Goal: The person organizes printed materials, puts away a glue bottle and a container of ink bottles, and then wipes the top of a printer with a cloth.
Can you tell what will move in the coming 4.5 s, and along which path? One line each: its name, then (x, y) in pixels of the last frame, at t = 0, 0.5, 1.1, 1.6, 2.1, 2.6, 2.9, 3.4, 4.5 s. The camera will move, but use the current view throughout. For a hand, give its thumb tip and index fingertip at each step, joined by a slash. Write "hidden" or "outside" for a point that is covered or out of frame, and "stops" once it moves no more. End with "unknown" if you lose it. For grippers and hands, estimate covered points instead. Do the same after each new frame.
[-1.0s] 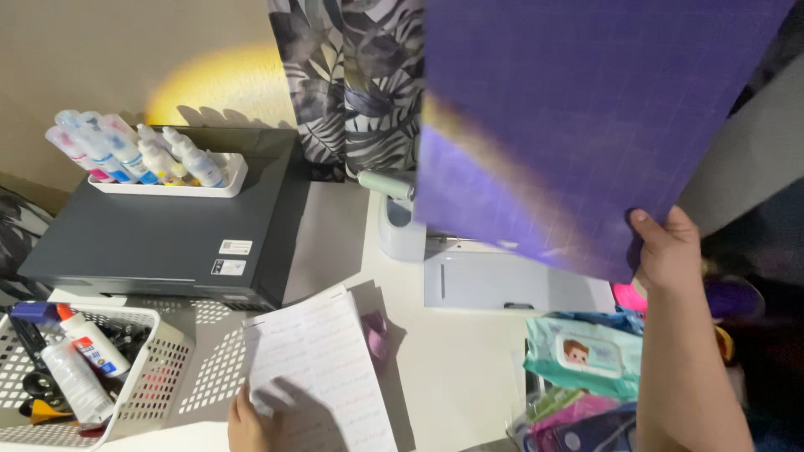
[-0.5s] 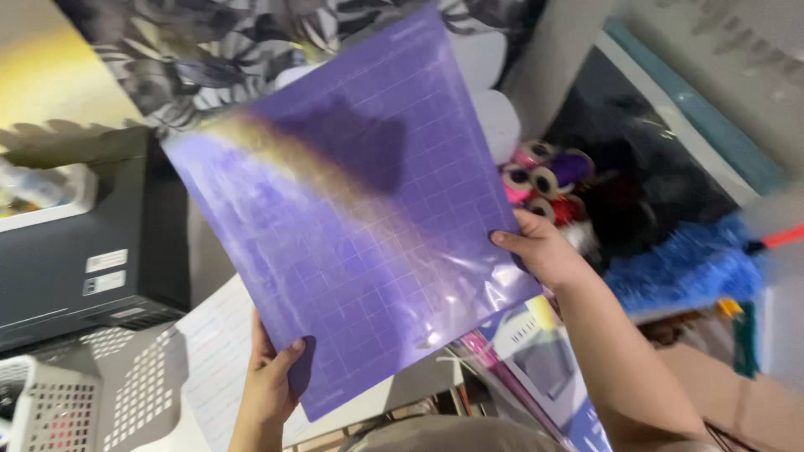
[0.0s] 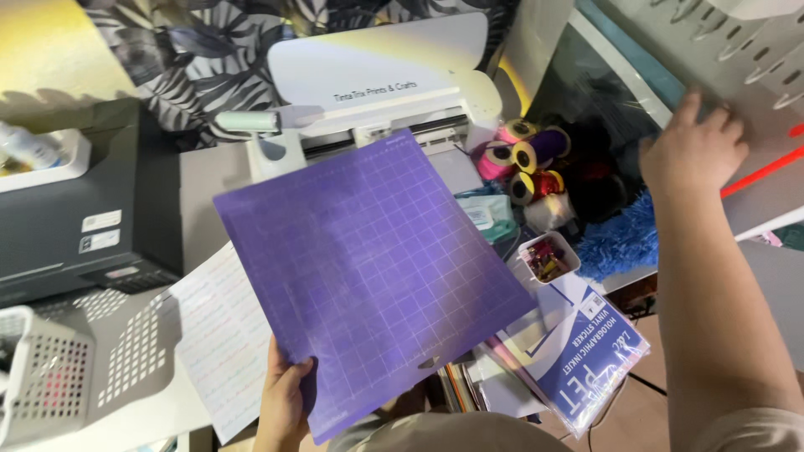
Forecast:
purple cutting mat: (371, 279) (322, 350) (300, 353) (352, 314) (258, 348) (84, 435) hidden hidden hidden
bundle of green and blue mats with black sheet: (603, 113) (623, 92) (597, 118) (517, 155) (445, 188) (357, 350) (337, 366) outside outside
left hand: (312, 373)/(295, 321) outside/(231, 406) outside/(225, 422) (309, 413)/(286, 368) (278, 434)/(242, 391) outside outside outside outside
right hand: (645, 144)/(699, 96) (603, 181)/(625, 188) (656, 144)/(641, 123) unknown

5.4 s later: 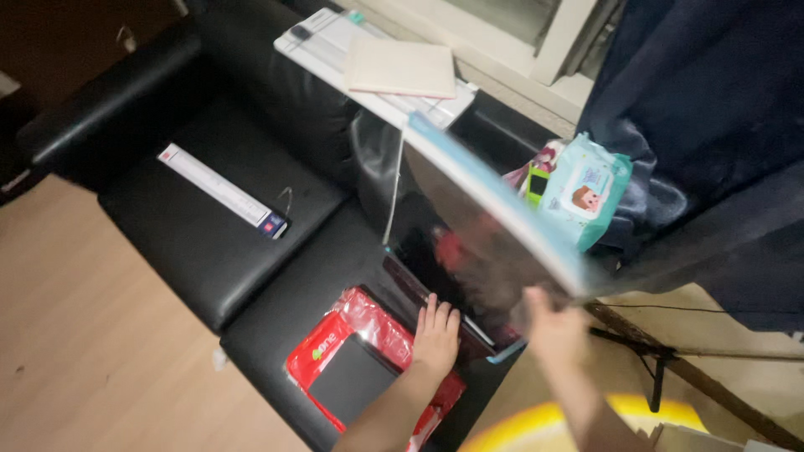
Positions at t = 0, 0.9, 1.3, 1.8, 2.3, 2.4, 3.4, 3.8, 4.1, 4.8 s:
bundle of green and blue mats with black sheet: (477, 245) (478, 274) (478, 274) (478, 274) (478, 274) (478, 274) (478, 274) (478, 274) hidden hidden
stack of printed white sheets: outside outside outside outside hidden hidden (355, 398) (376, 379) hidden hidden
dark glossy flat board: (440, 295) (495, 363) (495, 363) (495, 363) (495, 363) (495, 363) (495, 363) hidden hidden hidden
left hand: (458, 340)/(458, 315) outside outside outside outside outside outside outside outside outside
right hand: (538, 294)/(543, 310) outside outside outside outside outside (414, 379)/(401, 367) (419, 338)/(415, 336) unknown

